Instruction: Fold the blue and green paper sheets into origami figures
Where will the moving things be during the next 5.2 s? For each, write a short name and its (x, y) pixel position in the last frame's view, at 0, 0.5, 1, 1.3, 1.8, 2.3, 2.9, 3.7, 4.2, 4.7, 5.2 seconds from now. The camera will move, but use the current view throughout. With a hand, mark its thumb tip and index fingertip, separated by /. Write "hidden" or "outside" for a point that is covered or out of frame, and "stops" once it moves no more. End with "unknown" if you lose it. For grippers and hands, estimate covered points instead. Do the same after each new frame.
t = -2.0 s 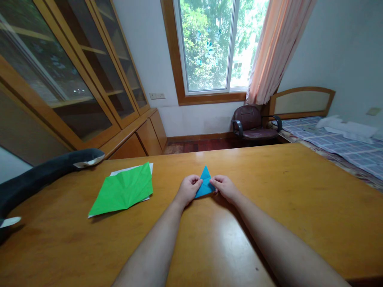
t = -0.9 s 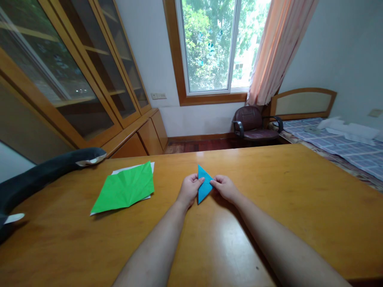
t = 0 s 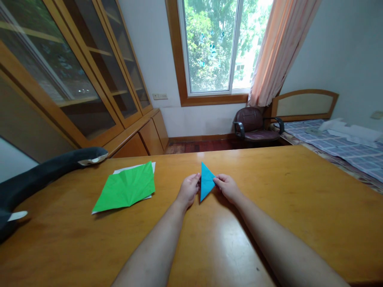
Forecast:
left hand: (202, 174)/(204, 179) (209, 178)/(211, 174) (212, 181)/(212, 175) (212, 184)/(211, 174) (213, 184)/(213, 175) (209, 180)/(210, 172) (208, 184)/(210, 176) (207, 184)/(209, 185) (208, 190)/(209, 179) stops
right hand: (212, 179)/(214, 185) (212, 178)/(211, 173) (209, 184)/(207, 175) (209, 188)/(205, 176) (208, 190)/(206, 177) (212, 184)/(208, 175) (213, 183)/(207, 177) (214, 184)/(212, 183) (211, 188)/(204, 181) stops

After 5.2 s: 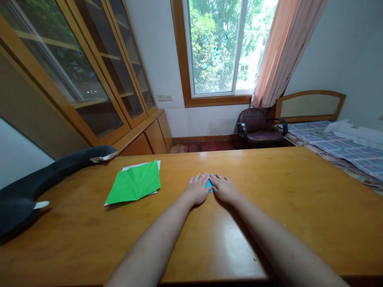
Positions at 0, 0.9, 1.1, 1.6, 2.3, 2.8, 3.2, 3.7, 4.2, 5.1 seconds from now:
left hand: (212, 188)/(210, 177) (204, 197)/(205, 185) (203, 200)/(203, 189) (210, 195)/(211, 187) (209, 189)/(208, 189) (205, 185)/(206, 186) (205, 183)/(205, 183) (205, 183)/(205, 186) stops
right hand: (212, 188)/(207, 177) (210, 189)/(208, 178) (211, 189)/(208, 178) (211, 189)/(207, 180) (216, 188)/(211, 188) (216, 186)/(212, 186) (215, 182)/(211, 180) (215, 184)/(211, 185) (215, 185)/(212, 187) (211, 189)/(207, 188)

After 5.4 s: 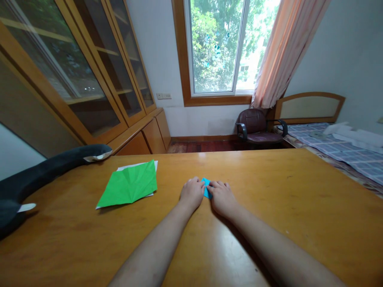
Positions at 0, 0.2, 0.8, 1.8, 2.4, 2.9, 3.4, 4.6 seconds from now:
blue origami paper: (206, 188) (208, 188) (206, 189) (207, 189) (207, 191) (207, 183) (211, 177) (206, 189)
left hand: (204, 187)/(203, 187) (204, 187)/(204, 185) (197, 188)/(186, 175) (199, 190)/(202, 178) (202, 191)/(204, 181) (204, 183)/(201, 175) (202, 181)/(204, 174) (205, 203)/(203, 185)
right hand: (212, 194)/(207, 192) (216, 192)/(213, 191) (217, 192)/(214, 192) (216, 188)/(213, 189) (217, 189)/(213, 189) (214, 183)/(212, 181) (216, 181)/(212, 181) (211, 195)/(210, 188)

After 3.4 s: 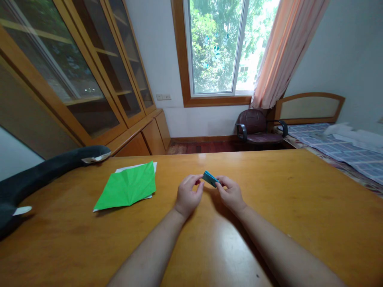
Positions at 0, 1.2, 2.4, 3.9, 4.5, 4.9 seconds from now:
blue origami paper: (211, 179) (206, 192) (208, 181) (208, 185) (208, 183) (209, 181)
left hand: (202, 183)/(204, 176) (205, 206)/(203, 187) (208, 184)/(205, 187) (208, 183)/(208, 181) (206, 181)/(208, 179) (208, 179)/(208, 177)
right hand: (216, 183)/(212, 183) (212, 197)/(210, 190) (212, 183)/(214, 189) (210, 183)/(212, 183) (212, 182)/(213, 181) (211, 179)/(213, 179)

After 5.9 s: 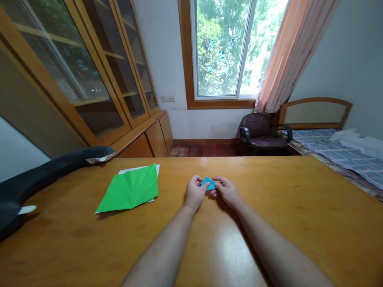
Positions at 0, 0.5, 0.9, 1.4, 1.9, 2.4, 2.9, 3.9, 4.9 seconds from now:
left hand: (208, 183)/(202, 182) (208, 184)/(201, 183) (209, 181)/(205, 179) (214, 186)/(211, 178) (214, 188)/(213, 177) (212, 189)/(213, 178) (210, 189)/(212, 182) (211, 191)/(210, 179) (211, 183)/(210, 185)
right hand: (213, 184)/(213, 180) (214, 187)/(211, 182) (212, 189)/(207, 188) (213, 188)/(209, 177) (212, 190)/(209, 177) (214, 188)/(210, 179) (214, 187)/(210, 183) (213, 190)/(215, 184) (215, 183)/(217, 182)

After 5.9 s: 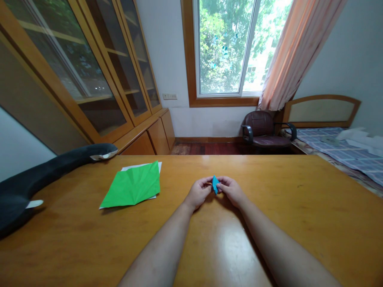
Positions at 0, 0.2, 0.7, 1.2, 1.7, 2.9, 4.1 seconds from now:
blue origami paper: (215, 185) (215, 185) (215, 185) (214, 186) (214, 185) (215, 188) (203, 181)
left hand: (218, 186)/(220, 180) (218, 186)/(220, 180) (217, 184)/(219, 182) (215, 186)/(216, 183) (218, 187)/(217, 185) (213, 188)/(215, 185) (208, 184)/(209, 185)
right hand: (216, 185)/(215, 182) (215, 186)/(215, 183) (215, 186)/(216, 184) (214, 187)/(216, 183) (217, 184)/(215, 183) (218, 186)/(216, 183) (211, 191)/(204, 179)

